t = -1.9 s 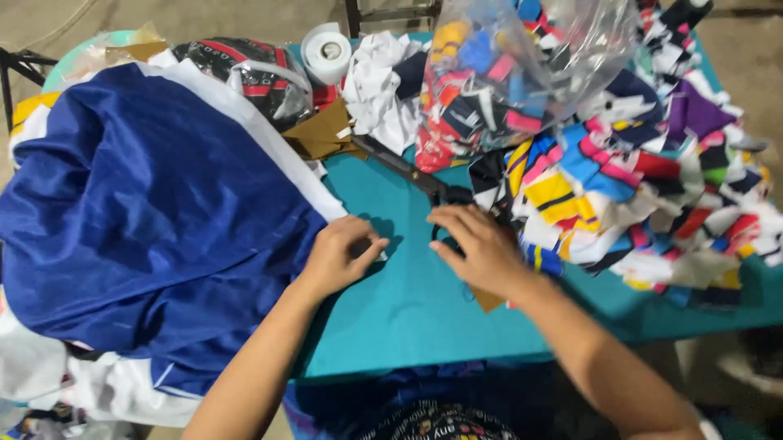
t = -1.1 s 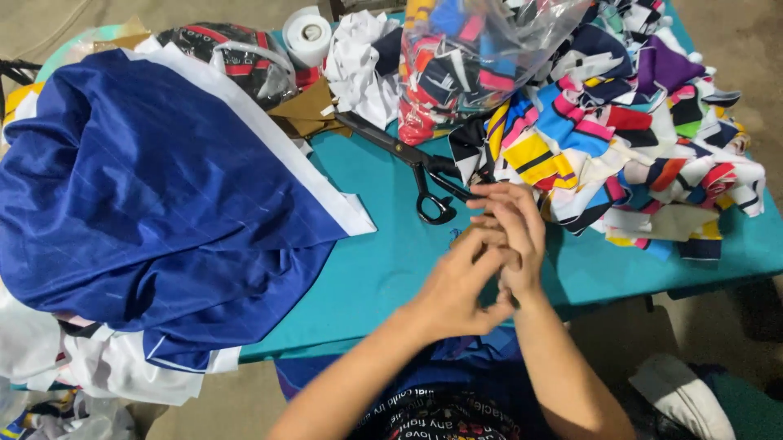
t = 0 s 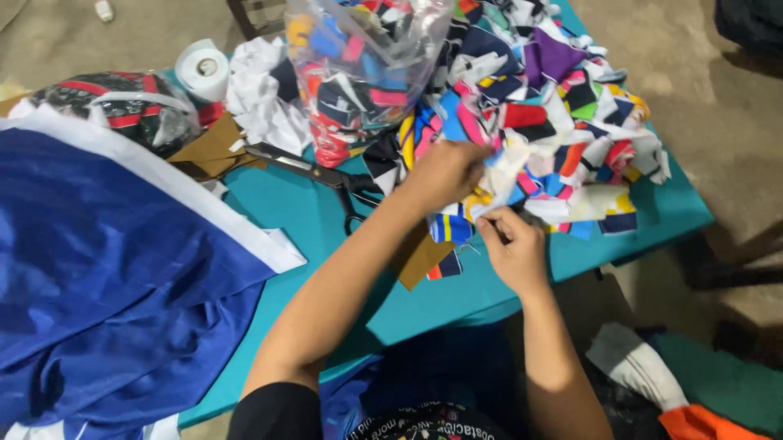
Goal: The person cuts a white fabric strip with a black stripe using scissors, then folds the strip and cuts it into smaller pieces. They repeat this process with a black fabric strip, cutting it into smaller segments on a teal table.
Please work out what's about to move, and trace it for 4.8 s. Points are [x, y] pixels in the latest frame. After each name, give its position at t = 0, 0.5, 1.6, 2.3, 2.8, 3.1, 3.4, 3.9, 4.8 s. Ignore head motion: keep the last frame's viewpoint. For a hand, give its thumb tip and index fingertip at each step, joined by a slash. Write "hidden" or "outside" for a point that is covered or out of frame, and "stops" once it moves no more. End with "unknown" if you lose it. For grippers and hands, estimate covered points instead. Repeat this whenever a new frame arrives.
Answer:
white fabric strip with black stripe: hidden [472, 69] [318, 219] [246, 207] [313, 220] [320, 247] [318, 271] [273, 256] [321, 246]
left hand: [482, 167]/[493, 159] [475, 101]/[484, 73] [318, 269]/[305, 285] [202, 231]/[282, 234] [237, 195]/[252, 165] [265, 205]/[253, 161] [316, 244]/[324, 230] [221, 187]/[207, 133] [91, 146]/[75, 125]
right hand: [479, 221]/[480, 226] [478, 222]/[481, 228] [376, 239]/[365, 230] [228, 233]/[177, 187] [355, 272]/[321, 253] [358, 284]/[313, 274] [315, 305]/[267, 302] [330, 342]/[298, 336] [497, 261]/[480, 232]

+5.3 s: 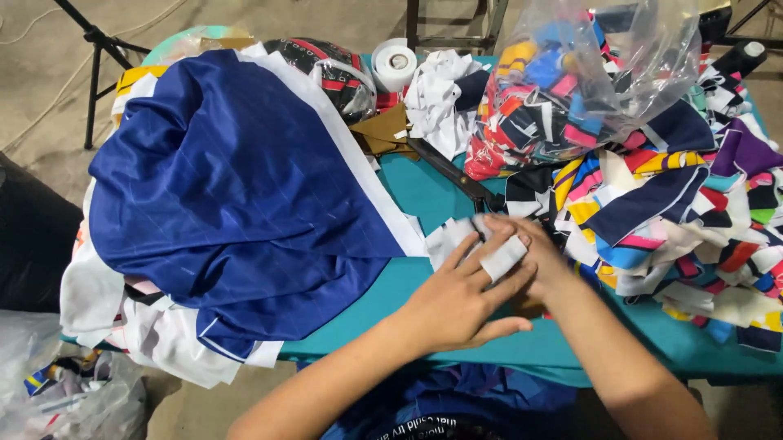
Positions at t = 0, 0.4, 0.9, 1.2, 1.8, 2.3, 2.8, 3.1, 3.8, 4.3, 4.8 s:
white fabric strip with black stripe: [471, 242] [488, 194] [454, 200] [441, 212] [450, 209] [448, 206] [448, 218] [440, 203] [451, 204] [450, 206] [448, 214]
left hand: [531, 327]/[531, 270] [486, 274]/[486, 280] [440, 150]/[429, 132] [416, 132]/[405, 126] [422, 144]/[412, 118] [441, 207]/[442, 209] [468, 237]/[463, 222] [477, 240]/[471, 232] [453, 212]/[446, 208] [459, 214]/[460, 208] [464, 220]/[464, 219]
right hand: [502, 211]/[489, 221] [502, 177]/[498, 157] [466, 237]/[450, 216] [492, 279]/[473, 267] [484, 219]/[477, 221] [476, 230]/[471, 222] [473, 233]/[470, 227] [477, 236]/[476, 223] [474, 223]/[474, 186] [484, 218]/[477, 187] [481, 220]/[472, 196]

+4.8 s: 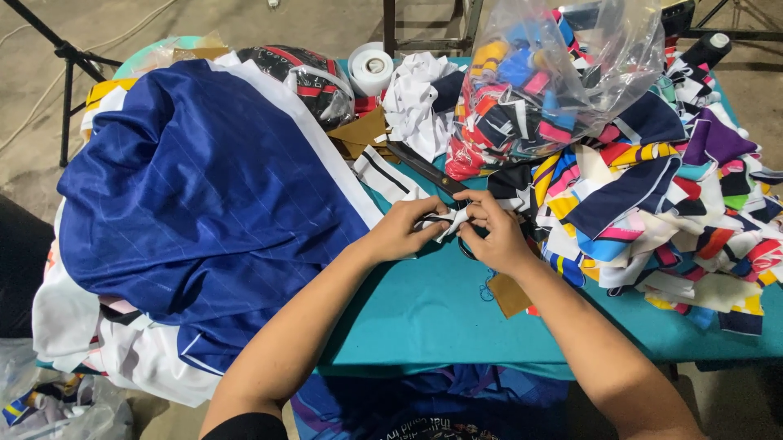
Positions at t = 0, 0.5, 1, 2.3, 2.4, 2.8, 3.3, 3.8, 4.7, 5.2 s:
white fabric strip with black stripe: [431, 218] [433, 211] [437, 211] [441, 219] [443, 219] [441, 219] [441, 221] [438, 220] [494, 247] [449, 285]
left hand: [446, 223]/[446, 222] [445, 222]/[445, 213] [449, 226]/[444, 215] [452, 212]/[462, 207] [451, 215]/[463, 214] [453, 213]/[453, 207] [452, 213]/[455, 208] [450, 216]/[449, 209] [385, 283]/[380, 278] [324, 339]/[322, 338]
right hand: [463, 223]/[454, 199] [457, 216]/[452, 201] [451, 215]/[454, 199] [465, 208]/[457, 206] [467, 207]/[461, 206] [459, 212]/[452, 215] [457, 217]/[448, 219] [453, 219]/[452, 227] [630, 207]/[640, 221] [582, 238]/[574, 238]

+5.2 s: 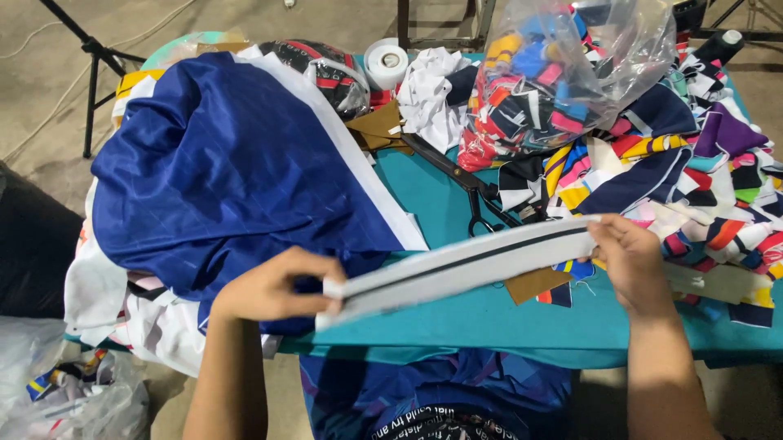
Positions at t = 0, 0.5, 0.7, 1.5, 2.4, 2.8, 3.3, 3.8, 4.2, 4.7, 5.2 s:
white fabric strip with black stripe: [459, 266] [467, 240] [475, 240] [474, 248] [490, 247] [502, 246] [489, 248] [408, 254] [416, 255] [439, 253] [438, 253]
left hand: [341, 308]/[338, 308] [355, 246]/[341, 249] [373, 248]/[359, 233] [357, 254]/[362, 230] [373, 254]/[373, 231] [391, 258]/[395, 229] [393, 259]/[394, 246] [376, 254]/[372, 260] [373, 256]/[370, 261] [387, 251]/[374, 249] [393, 254]/[384, 247]
right hand: [589, 226]/[581, 226] [588, 225]/[582, 222] [597, 222]/[592, 218] [584, 234]/[585, 223] [609, 229]/[605, 226] [626, 226]/[625, 223] [580, 221]/[577, 214] [415, 238]/[411, 232] [429, 251]/[425, 235] [485, 235]/[498, 249] [487, 243]/[486, 251]

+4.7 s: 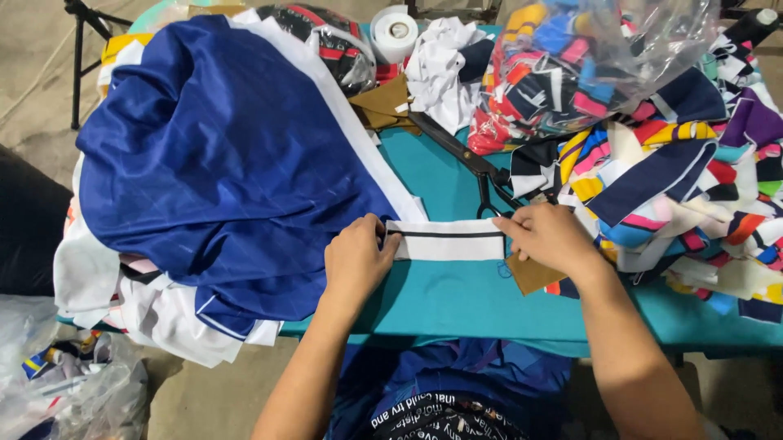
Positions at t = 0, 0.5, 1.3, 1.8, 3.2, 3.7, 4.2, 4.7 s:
white fabric strip with black stripe: [445, 240] [444, 239] [476, 231] [437, 240] [466, 232] [456, 234] [450, 241] [459, 236]
left hand: [393, 238]/[380, 234] [400, 241]/[390, 233] [469, 234]/[468, 232] [566, 312]/[571, 281] [447, 247]/[455, 224] [418, 257]/[422, 250] [402, 250]/[406, 235] [442, 251]/[447, 236]
right hand: [497, 223]/[509, 238] [499, 231]/[497, 240] [516, 242]/[515, 227] [483, 271]/[473, 261] [551, 216]/[537, 206] [492, 238]/[487, 221] [501, 223]/[510, 224] [501, 216]/[500, 198]

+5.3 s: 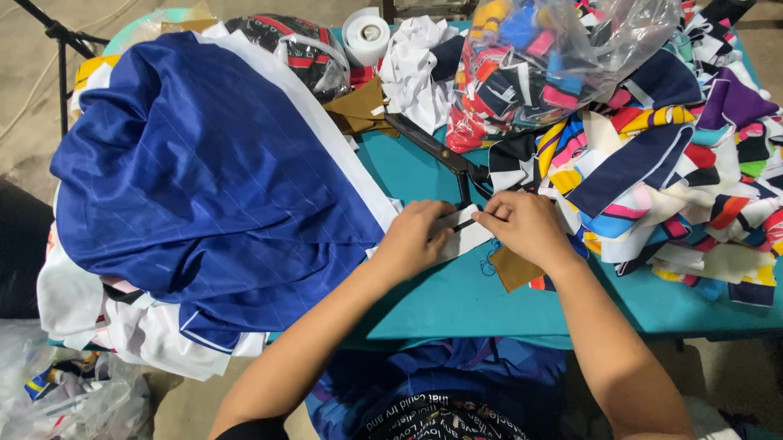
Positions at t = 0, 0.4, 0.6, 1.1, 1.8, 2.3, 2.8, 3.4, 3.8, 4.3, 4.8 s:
white fabric strip with black stripe: [453, 233] [442, 238] [442, 238] [436, 246] [438, 249] [408, 263] [414, 268] [434, 185] [427, 185] [436, 177] [432, 172]
left hand: [449, 231]/[452, 211] [422, 262]/[426, 232] [423, 260]/[427, 231] [388, 261]/[390, 247] [396, 273]/[405, 271] [381, 269]/[391, 263] [399, 279]/[402, 267] [429, 184]/[434, 185] [417, 195]/[422, 190] [416, 177]/[405, 155] [417, 174]/[413, 151]
right hand: [482, 217]/[488, 216] [473, 248]/[469, 220] [476, 228]/[474, 210] [483, 219]/[486, 216] [474, 217]/[472, 214] [399, 274]/[400, 263] [436, 256]/[435, 251] [449, 187]/[444, 175] [436, 189]/[434, 173] [450, 176]/[449, 171] [448, 171]/[446, 164]

